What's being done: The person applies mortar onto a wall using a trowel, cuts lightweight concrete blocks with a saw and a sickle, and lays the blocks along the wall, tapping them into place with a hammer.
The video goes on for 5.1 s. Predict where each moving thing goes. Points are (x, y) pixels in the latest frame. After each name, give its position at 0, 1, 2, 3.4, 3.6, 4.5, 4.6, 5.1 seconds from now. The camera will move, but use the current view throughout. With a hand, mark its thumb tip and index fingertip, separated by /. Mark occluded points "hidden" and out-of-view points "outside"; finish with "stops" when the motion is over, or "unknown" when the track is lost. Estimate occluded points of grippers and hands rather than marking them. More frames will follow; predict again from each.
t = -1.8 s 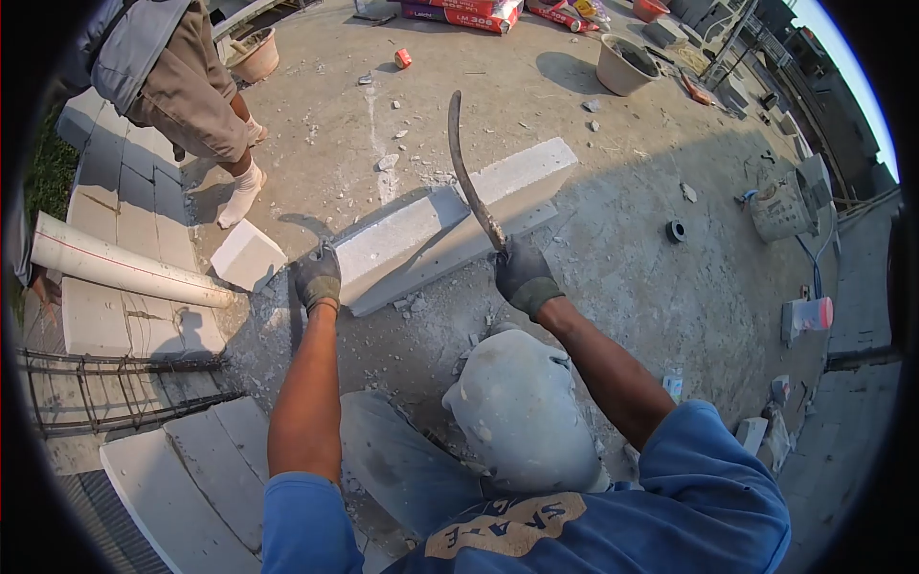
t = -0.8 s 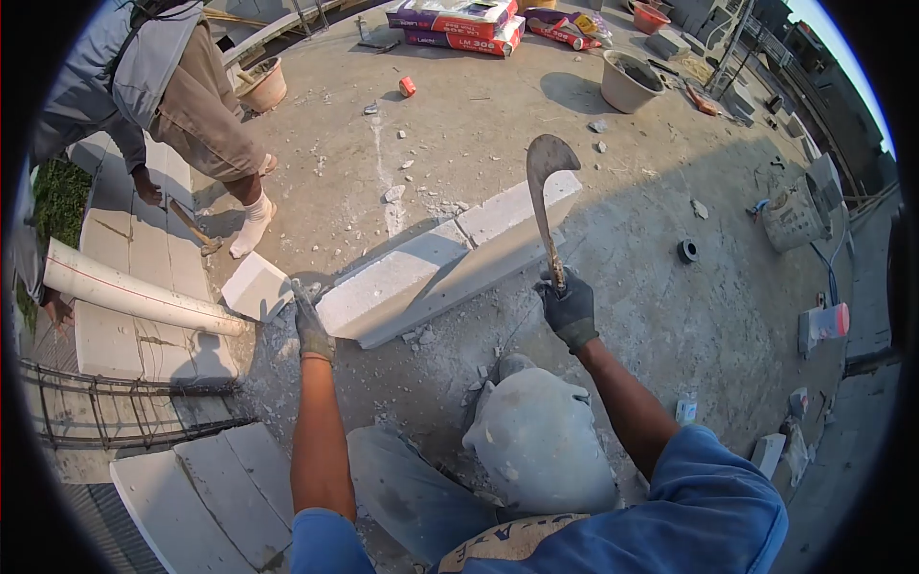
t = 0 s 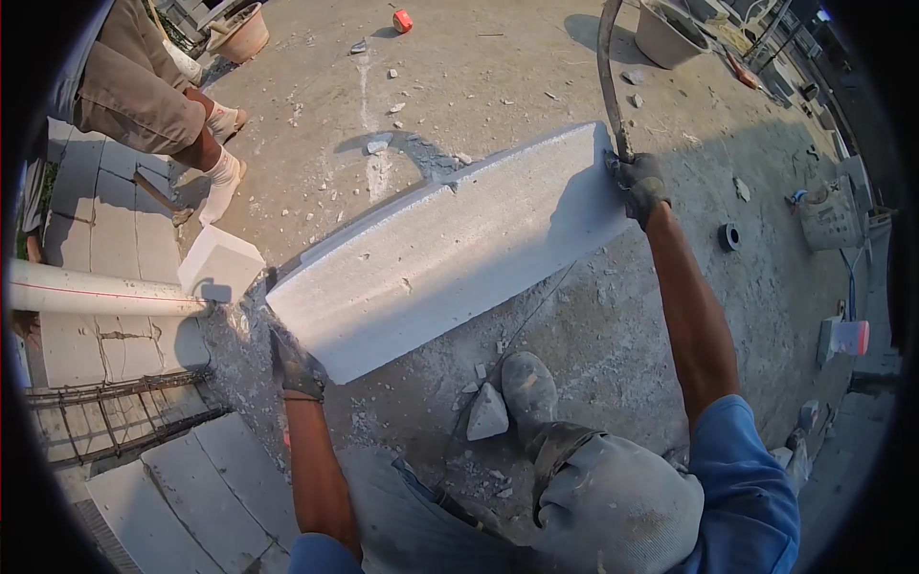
curved steel sickle: (609, 89) (484, 264) (468, 249) (638, 67) (456, 148) (412, 150) (374, 110) (430, 177)
white lightweight concrete block: (452, 251) (453, 255) (448, 259) (430, 216) (436, 203) (430, 204) (429, 206) (434, 211)
left hand: (268, 319)/(285, 298) (315, 295)/(304, 302) (315, 308)/(317, 307) (266, 251)/(253, 247) (268, 229)/(263, 248) (256, 228)/(261, 258) (254, 229)/(259, 258) (257, 240)/(263, 266)
right hand: (606, 158)/(615, 176) (527, 358)/(535, 343) (503, 328)/(518, 315) (606, 148)/(609, 163) (515, 253)/(528, 254) (462, 232)/(485, 220) (443, 224)/(468, 204) (477, 283)/(495, 268)

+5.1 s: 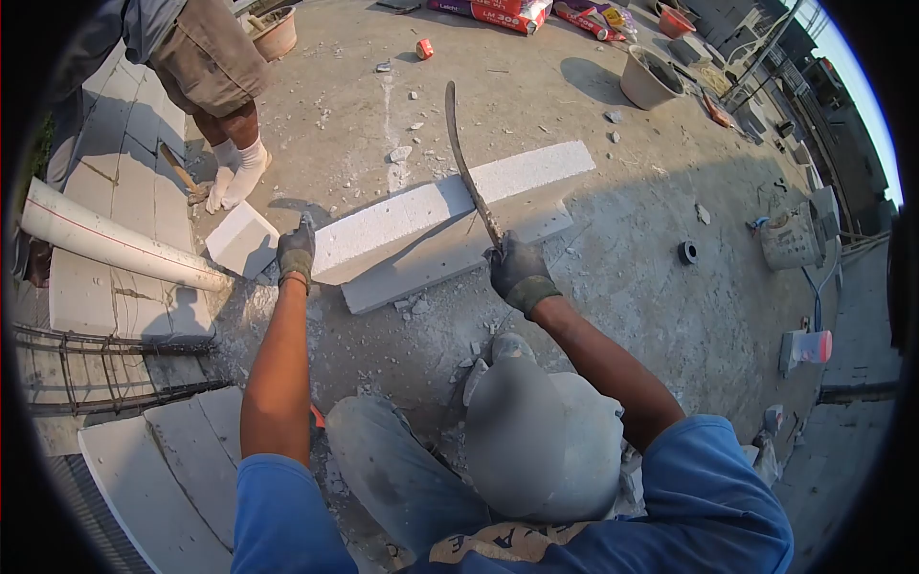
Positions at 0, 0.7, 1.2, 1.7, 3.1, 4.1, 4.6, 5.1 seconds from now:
curved steel sickle: (467, 179) (495, 262) (503, 226) (486, 204) (370, 192) (378, 164) (399, 243) (396, 225)
white lightweight concrete block: (454, 210) (468, 232) (467, 236) (461, 236) (320, 299) (320, 324) stops
left hand: (306, 214)/(302, 239) (328, 259)/(342, 254) (347, 275)/(347, 271) (339, 269)/(339, 264) (302, 364)/(288, 347) (288, 378)/(295, 367) (293, 378)/(296, 367) (298, 380)/(301, 368)
right hand: (494, 255)/(506, 248) (509, 315)/(513, 307) (526, 291)/(533, 287) (506, 260)/(515, 259) (418, 259)/(416, 252) (462, 264)/(464, 252) (453, 281)/(455, 271) (457, 283)/(459, 277)

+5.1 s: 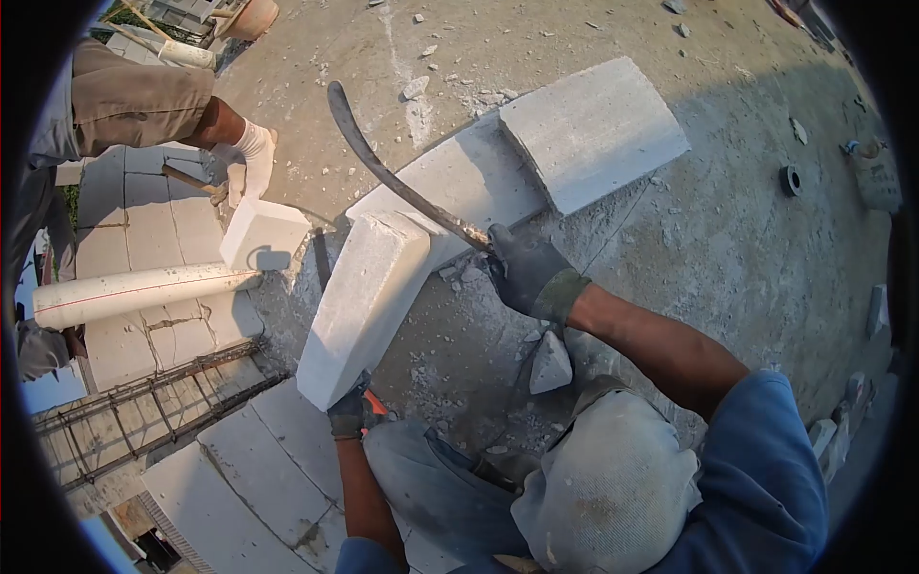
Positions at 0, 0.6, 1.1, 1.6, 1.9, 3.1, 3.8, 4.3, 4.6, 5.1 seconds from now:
curved steel sickle: (402, 189) (483, 240) (484, 226) stops
white lightweight concrete block: (363, 306) (384, 289) (385, 307) (503, 529) (631, 551) (599, 542) stops
wooden-handled mortar trowel: hidden hidden hidden outside outside outside outside outside outside (179, 557)
left hand: (341, 377)/(343, 361) (351, 382)/(292, 362) (345, 339)/(322, 326) outside outside outside/(683, 569) outside outside/(690, 566) outside outside
right hand: (495, 261)/(499, 249) (537, 278)/(536, 274) (546, 261)/(544, 250) (592, 297)/(586, 282) (549, 384)/(539, 368) outside outside outside outside outside/(172, 573)

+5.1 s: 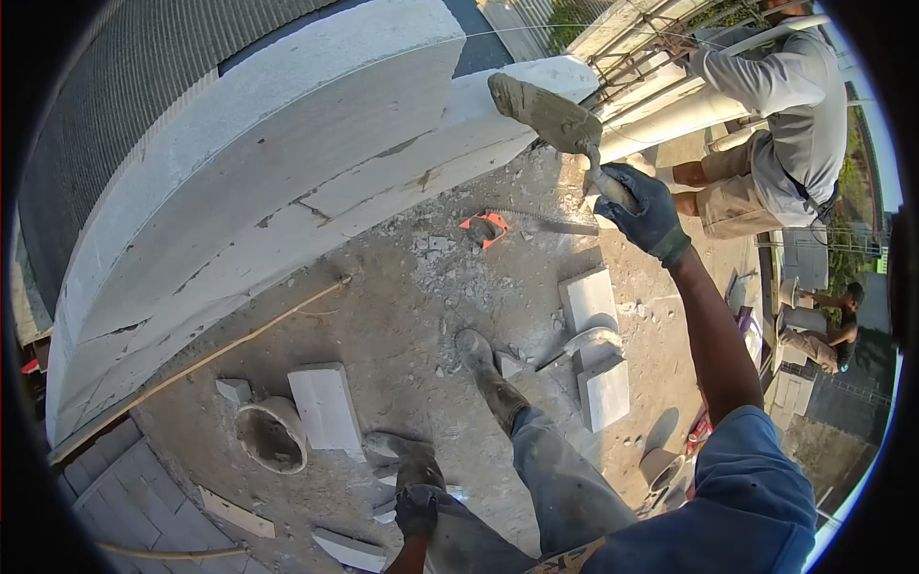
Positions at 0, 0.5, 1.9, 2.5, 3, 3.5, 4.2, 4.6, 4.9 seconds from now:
wooden-handled mortar trowel: (570, 132) (531, 109) (506, 174) (582, 122) (455, 382) (262, 446) (274, 476) (314, 471) (521, 260)
left hand: (434, 497)/(404, 487) (443, 490)/(413, 483) (434, 492)/(404, 485) (442, 488)/(413, 482) (441, 496)/(419, 491) (424, 523)/(408, 517) (408, 529)/(394, 523) (426, 517)/(404, 514) (426, 503)/(400, 501)
right hand: (599, 206)/(605, 171) (575, 153)/(569, 123) (520, 211)/(518, 223) (604, 147)/(586, 155) (479, 407)/(473, 399) (266, 443)/(267, 438) (272, 471)/(281, 469) (342, 486)/(339, 480) (557, 325)/(543, 315)

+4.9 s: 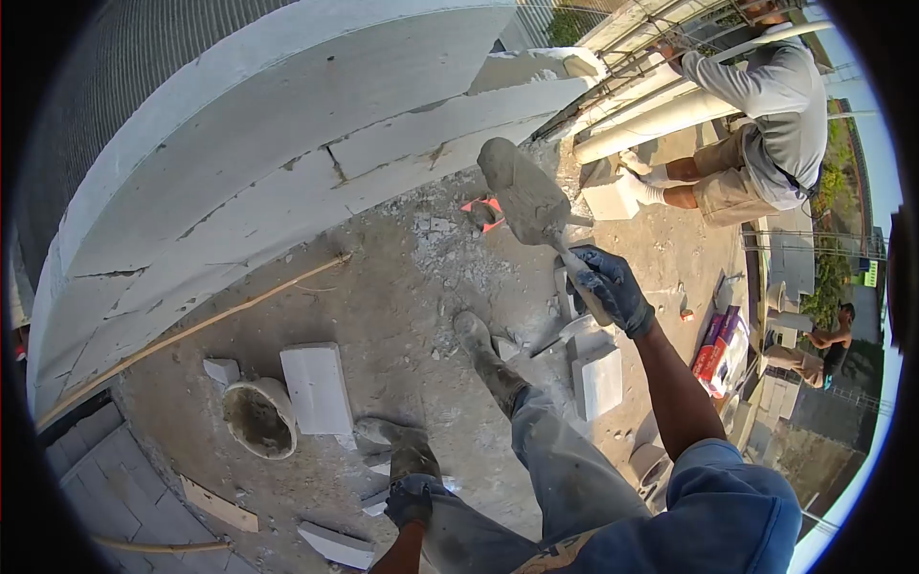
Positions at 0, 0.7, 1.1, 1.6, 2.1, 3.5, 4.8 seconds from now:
wooden-handled mortar trowel: (541, 215) (598, 83) (546, 103) (565, 113) (602, 108) (284, 440) (261, 466)
left hand: (426, 486)/(397, 485) (449, 477)/(419, 474) (443, 478)/(415, 477) (439, 476)/(411, 473) (441, 473)/(412, 469) (439, 501)/(416, 498) (413, 509)/(390, 504)
right hand: (580, 270)/(564, 264) (608, 139)/(618, 120) (548, 160)/(563, 137) (579, 167)/(587, 139) (590, 150)/(607, 134) (315, 445)/(309, 434) (290, 469)/(286, 464)

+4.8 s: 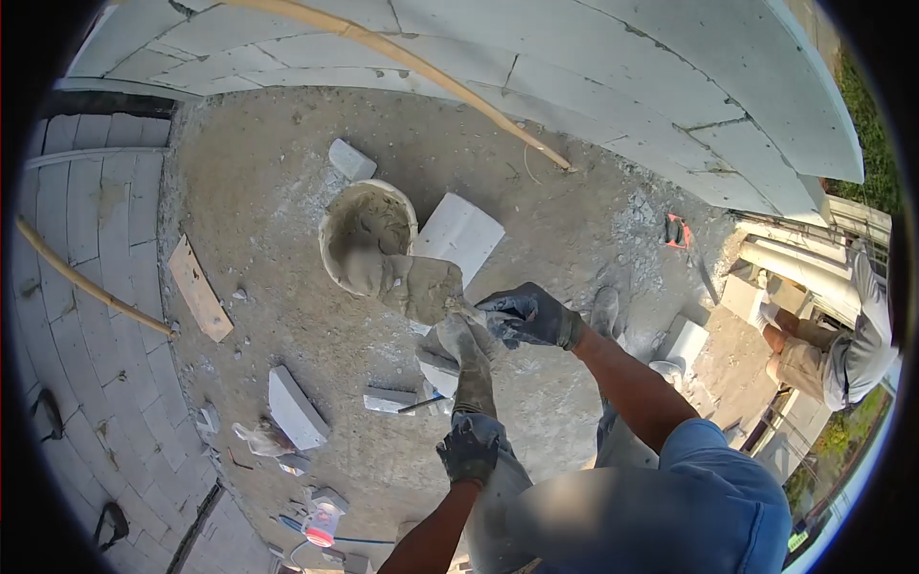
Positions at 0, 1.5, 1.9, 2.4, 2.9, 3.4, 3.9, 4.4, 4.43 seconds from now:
wooden-handled mortar trowel: (434, 293) (801, 180) (784, 211) (771, 205) (831, 230) (858, 178) (804, 188) (601, 330) (585, 337)
left hand: (497, 437)/(467, 419) (567, 458)/(542, 430) (578, 452)/(555, 425) (574, 451)/(554, 424) (583, 447)/(561, 420) (597, 438)/(576, 413) (603, 437)/(580, 414) (571, 437)/(545, 415) (568, 436)/(541, 415)
right hand: (492, 322)/(479, 312) (820, 243)/(826, 235) (806, 261)/(808, 253) (796, 267)/(801, 257) (849, 268)/(838, 257) (870, 213)/(864, 202) (832, 240)/(823, 224) (669, 349)/(653, 359) (648, 351)/(634, 361)

